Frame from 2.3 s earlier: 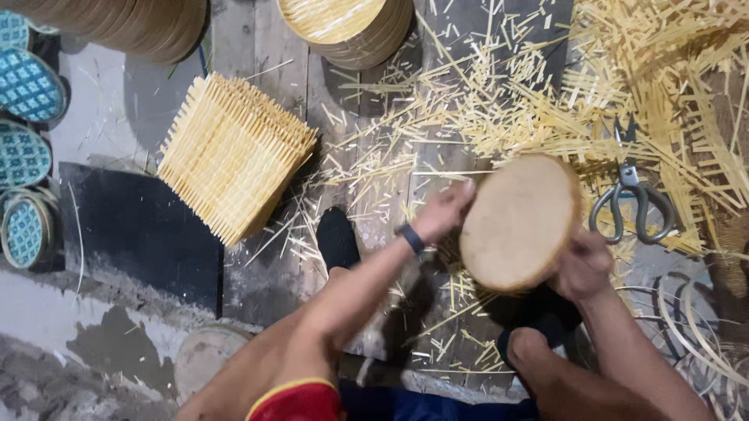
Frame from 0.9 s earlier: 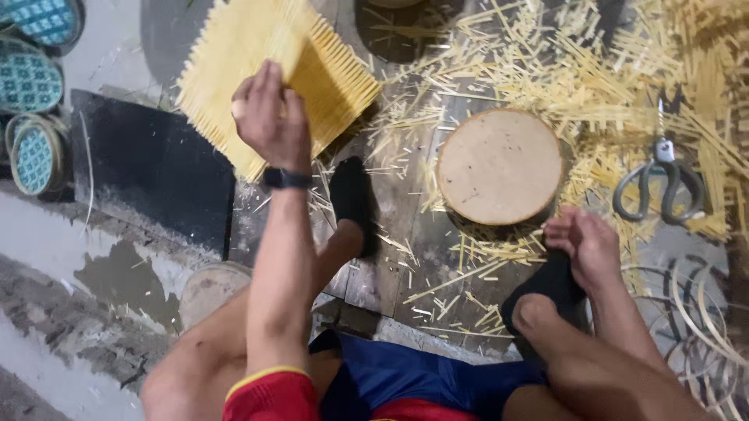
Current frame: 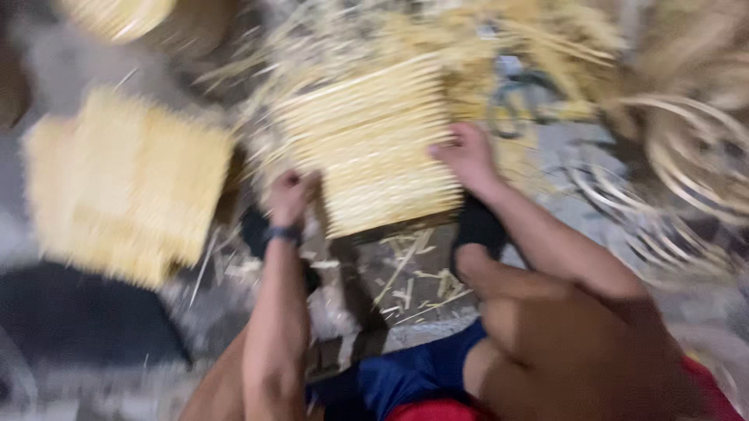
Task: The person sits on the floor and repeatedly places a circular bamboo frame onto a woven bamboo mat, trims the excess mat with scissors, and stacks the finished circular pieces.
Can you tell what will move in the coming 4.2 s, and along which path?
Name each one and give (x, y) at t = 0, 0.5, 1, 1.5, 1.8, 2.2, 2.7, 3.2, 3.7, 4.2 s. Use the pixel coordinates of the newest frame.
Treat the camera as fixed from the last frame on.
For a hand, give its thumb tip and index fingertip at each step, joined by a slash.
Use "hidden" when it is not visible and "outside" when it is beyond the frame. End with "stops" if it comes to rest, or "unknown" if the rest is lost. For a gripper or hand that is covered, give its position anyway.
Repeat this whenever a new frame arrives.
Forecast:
thin bamboo hoop: hidden hidden (435, 159) (377, 163) (347, 145) (347, 142) (364, 151) (374, 153) (375, 155) (370, 158)
left hand: (316, 173)/(306, 187) (274, 159)/(247, 153) (297, 128)/(341, 126) (254, 149)/(261, 180) (247, 148)/(265, 163) (268, 158)/(277, 144) (310, 172)/(299, 160) (320, 171)/(310, 166) (322, 174)/(315, 169) (329, 128)/(322, 110)
right hand: (430, 149)/(438, 134) (673, 118)/(686, 113) (519, 260)/(479, 259) (420, 99)/(440, 128) (434, 84)/(422, 129) (423, 115)/(425, 103) (419, 127)/(422, 117) (423, 126)/(428, 116) (425, 130)/(430, 120) (362, 220)/(353, 167)

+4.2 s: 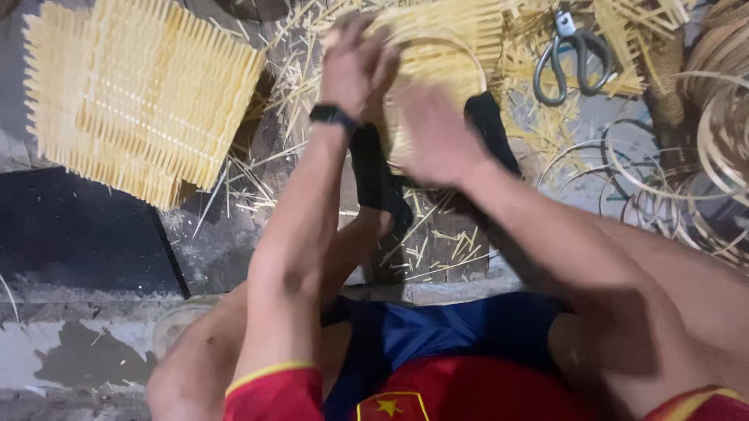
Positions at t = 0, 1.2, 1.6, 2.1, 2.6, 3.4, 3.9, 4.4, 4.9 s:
round wooden mold: hidden hidden hidden hidden (435, 61) (427, 103) (436, 107) (443, 112) (444, 114)
woven bamboo mat: (427, 76) (427, 113) (431, 109) (418, 116) (431, 54) (427, 96) (439, 104) (443, 109) (445, 113)
thin bamboo hoop: (424, 94) (426, 117) (431, 111) (418, 116) (431, 50) (427, 103) (436, 107) (443, 112) (444, 114)
large metal scissors: (566, 30) (566, 30) (566, 30) (566, 30) (566, 30) (543, 100) (527, 137) (507, 100) (494, 90)
left hand: (390, 53)/(383, 34) (403, 48)/(400, 67) (388, 45)/(368, 35) (360, 97)/(362, 102) (402, 51)/(373, 3) (455, 115)/(384, 77) (452, 141)/(416, 75) (451, 147)/(429, 82) (445, 149)/(448, 76)
right hand: (403, 159)/(405, 100) (439, 44)/(441, 60) (389, 45)/(398, 59) (371, 65)/(406, 68) (639, 31)/(655, 6) (542, 138)/(542, 135) (525, 151)/(541, 147) (519, 118)/(541, 99) (518, 104)/(525, 79)

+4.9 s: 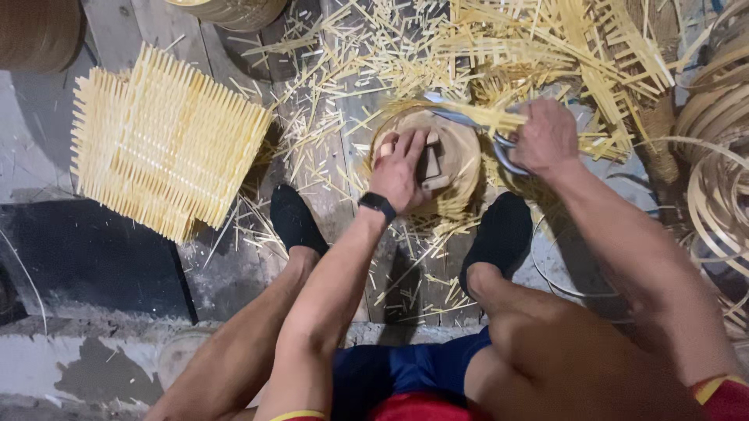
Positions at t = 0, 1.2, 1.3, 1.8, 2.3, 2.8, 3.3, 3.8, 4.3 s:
large metal scissors: (489, 126) (474, 118) (488, 119) (492, 121) (475, 116) (483, 115) (494, 123) (488, 116) (539, 96)
left hand: (428, 190)/(427, 124) (405, 199)/(443, 137) (430, 180)/(412, 129) (429, 193)/(397, 131) (414, 198)/(429, 130) (428, 198)/(412, 126) (406, 204)/(431, 135) (443, 189)/(417, 141) (430, 184)/(417, 136)
right hand: (511, 142)/(519, 117) (499, 138)/(511, 113) (515, 133)/(522, 118) (512, 136)/(530, 116) (505, 123)/(520, 108) (513, 111)/(522, 114) (515, 139)/(535, 128) (508, 129)/(532, 111) (527, 116)/(548, 98)

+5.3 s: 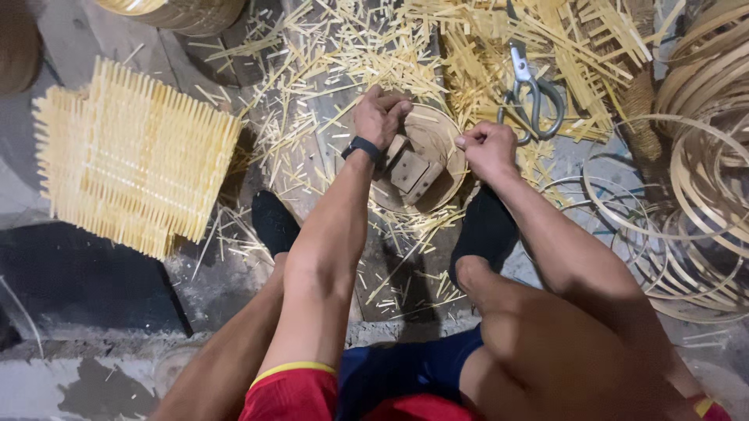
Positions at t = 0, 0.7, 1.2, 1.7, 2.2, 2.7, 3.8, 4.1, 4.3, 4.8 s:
round wooden mold: (412, 161) (412, 163) (420, 149) (404, 153) (413, 145) (534, 106) (521, 110) (512, 109) (455, 105) (377, 125)
woven bamboo mat: (412, 159) (413, 161) (421, 147) (403, 151) (407, 137) (375, 144) outside outside outside outside
thin bamboo hoop: (412, 159) (413, 162) (420, 148) (403, 152) (406, 138) (373, 145) outside outside outside outside
left hand: (407, 107)/(404, 99) (362, 168)/(359, 168) (388, 189)/(394, 188) (359, 172)/(358, 166) (360, 140)/(361, 126) (367, 146)/(341, 126) (166, 22)/outside (164, 8)/outside (312, 87)/(298, 74) (276, 145)/(246, 116)
right hand: (460, 139)/(465, 140) (464, 166)/(465, 170) (456, 175)/(456, 177) (431, 196)/(478, 111) (406, 186)/(438, 118) (509, 131)/(562, 72) (495, 139)/(541, 70) (491, 131)/(539, 65) (475, 120)/(498, 49) (434, 127)/(430, 141)

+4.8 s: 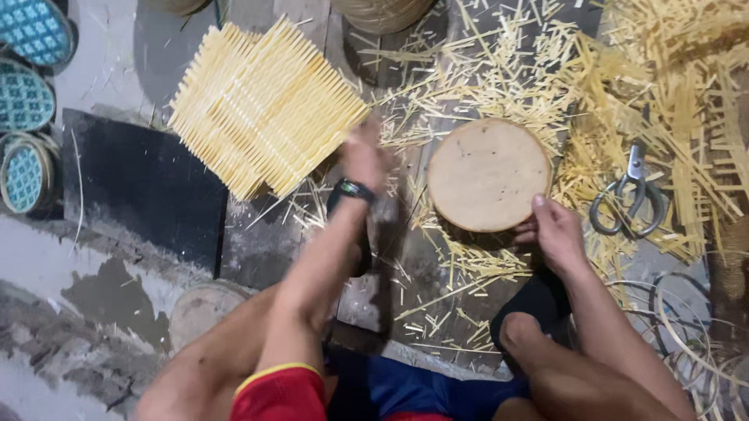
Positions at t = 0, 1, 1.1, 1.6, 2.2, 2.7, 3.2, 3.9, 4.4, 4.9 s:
round wooden mold: (489, 175) (501, 210) hidden hidden hidden hidden hidden hidden hidden hidden
woven bamboo mat: (287, 108) (450, 113) (495, 178) stops
thin bamboo hoop: hidden hidden hidden hidden hidden (637, 207) (542, 200) (496, 182) (498, 186) (494, 188)
left hand: (387, 155)/(373, 121) (435, 193)/(442, 187) (478, 246)/(490, 234) (431, 176)/(420, 177) (414, 155)/(392, 139) (486, 152)/(527, 166) (429, 148)/(444, 170) (425, 157)/(428, 151) (438, 171)/(435, 165) (438, 170)/(434, 164)
right hand: (538, 198)/(524, 208) (591, 196)/(563, 196) (569, 193)/(558, 195) (551, 205)/(557, 205) outside (641, 334)/(633, 328) (689, 165)/(635, 200) (569, 184)/(580, 174) (562, 193)/(569, 186) (555, 198)/(563, 194)

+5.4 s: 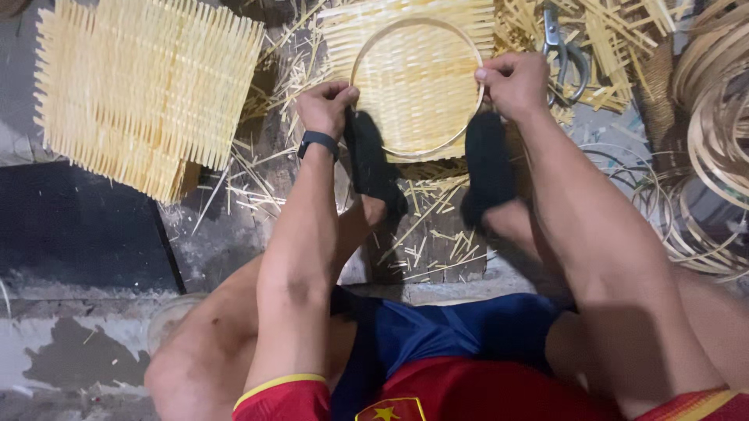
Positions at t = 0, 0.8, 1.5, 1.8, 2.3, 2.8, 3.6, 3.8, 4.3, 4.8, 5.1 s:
round wooden mold: hidden hidden hidden hidden hidden hidden (426, 31) (428, 74) (419, 88) (425, 91) (424, 95)
large metal scissors: (552, 37) (552, 37) (552, 37) (552, 37) (552, 37) (552, 37) (552, 37) (555, 34) (540, 80) (603, 64) (502, 128)
woven bamboo mat: (410, 80) (436, 67) (430, 96) (426, 98) (420, 101) (421, 104) (442, 44) (429, 67) (419, 77) (424, 86) (423, 89)
thin bamboo hoop: (417, 87) (431, 82) (428, 94) (427, 97) (420, 103) (421, 101) (440, 44) (428, 77) (419, 88) (425, 91) (424, 95)
left hand: (352, 92)/(347, 87) (405, 23)/(405, 20) (410, 20)/(408, 28) (409, 21)/(399, 41) (400, 27)/(390, 42) (363, 81)/(358, 84) (426, 91)/(425, 51) (410, 150)/(424, 122) (423, 125)/(415, 48) (436, 130)/(415, 58) (437, 132)/(408, 61)
right hand: (479, 72)/(482, 67) (396, 155)/(389, 118) (433, 22)/(428, 16) (435, 23)/(435, 32) (449, 12)/(437, 48) (359, 52)/(378, 43) (605, 86)/(618, 71) (550, 97)/(565, 82) (541, 125)/(548, 115) (554, 107)/(549, 116) (482, 144)/(488, 155)

